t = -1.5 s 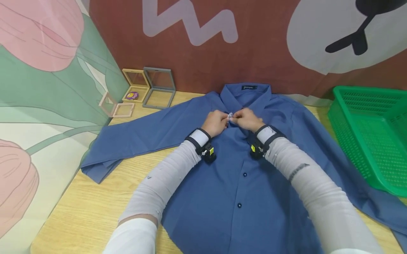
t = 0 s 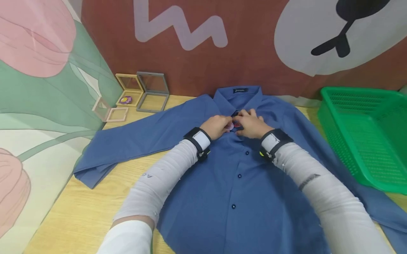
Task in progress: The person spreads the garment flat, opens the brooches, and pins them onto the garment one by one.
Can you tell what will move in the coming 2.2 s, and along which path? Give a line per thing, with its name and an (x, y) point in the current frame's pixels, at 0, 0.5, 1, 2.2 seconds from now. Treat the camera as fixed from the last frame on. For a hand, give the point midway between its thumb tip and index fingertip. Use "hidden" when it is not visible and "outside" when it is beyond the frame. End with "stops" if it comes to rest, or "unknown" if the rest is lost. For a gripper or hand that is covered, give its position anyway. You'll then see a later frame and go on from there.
pale pink round brooch: (230, 126) (227, 125) (221, 121) (221, 121)
red patterned brooch: (237, 126) (237, 127) (237, 122) (232, 119)
left hand: (231, 128) (228, 126) (221, 120) (189, 128)
right hand: (235, 126) (241, 129) (245, 122) (256, 131)

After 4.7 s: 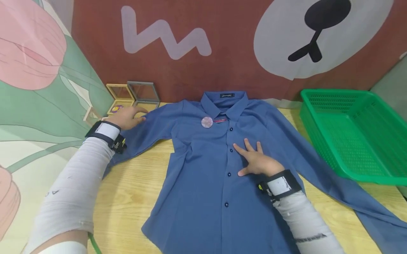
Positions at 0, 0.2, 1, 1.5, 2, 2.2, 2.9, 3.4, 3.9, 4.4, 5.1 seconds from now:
purple and yellow round brooch: (117, 109) (118, 109) (120, 108) (122, 108) (122, 109) (122, 109) (121, 110) (116, 106) (139, 102) (167, 107) (216, 127)
left hand: (148, 116) (139, 108) (126, 105) (123, 111) (123, 106) (123, 110) (120, 112) (118, 108) (140, 102) (170, 107) (220, 128)

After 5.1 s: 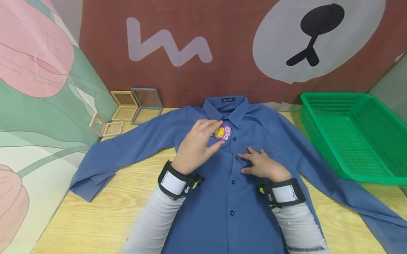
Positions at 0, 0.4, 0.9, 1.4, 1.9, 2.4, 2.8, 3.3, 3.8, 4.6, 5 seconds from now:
purple and yellow round brooch: (223, 132) (231, 139) (232, 141) (229, 150) (230, 144) (229, 142) (226, 142) (226, 142) (229, 145) stops
left hand: (225, 132) (233, 141) (231, 137) (227, 143) (225, 139) (230, 150) (229, 150) (229, 150) (226, 150) stops
right hand: (241, 163) (241, 142) (235, 143) (232, 150) (233, 137) (231, 136) (228, 140) (229, 142) (234, 140) (230, 144) (229, 143)

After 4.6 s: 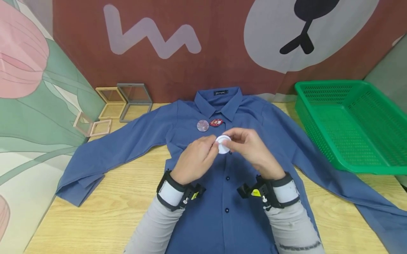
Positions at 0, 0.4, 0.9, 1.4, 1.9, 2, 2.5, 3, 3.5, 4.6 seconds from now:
purple and yellow round brooch: (223, 144) (222, 143) (220, 139) (218, 139) (206, 132) (202, 128) (188, 120) (185, 116) (186, 119) (191, 124)
left hand: (217, 149) (217, 146) (222, 139) (221, 140) (209, 132) (204, 128) (191, 118) (188, 114) (189, 118) (194, 125)
right hand: (223, 140) (223, 139) (224, 134) (221, 135) (218, 125) (215, 120) (199, 114) (194, 124) (196, 125) (196, 121)

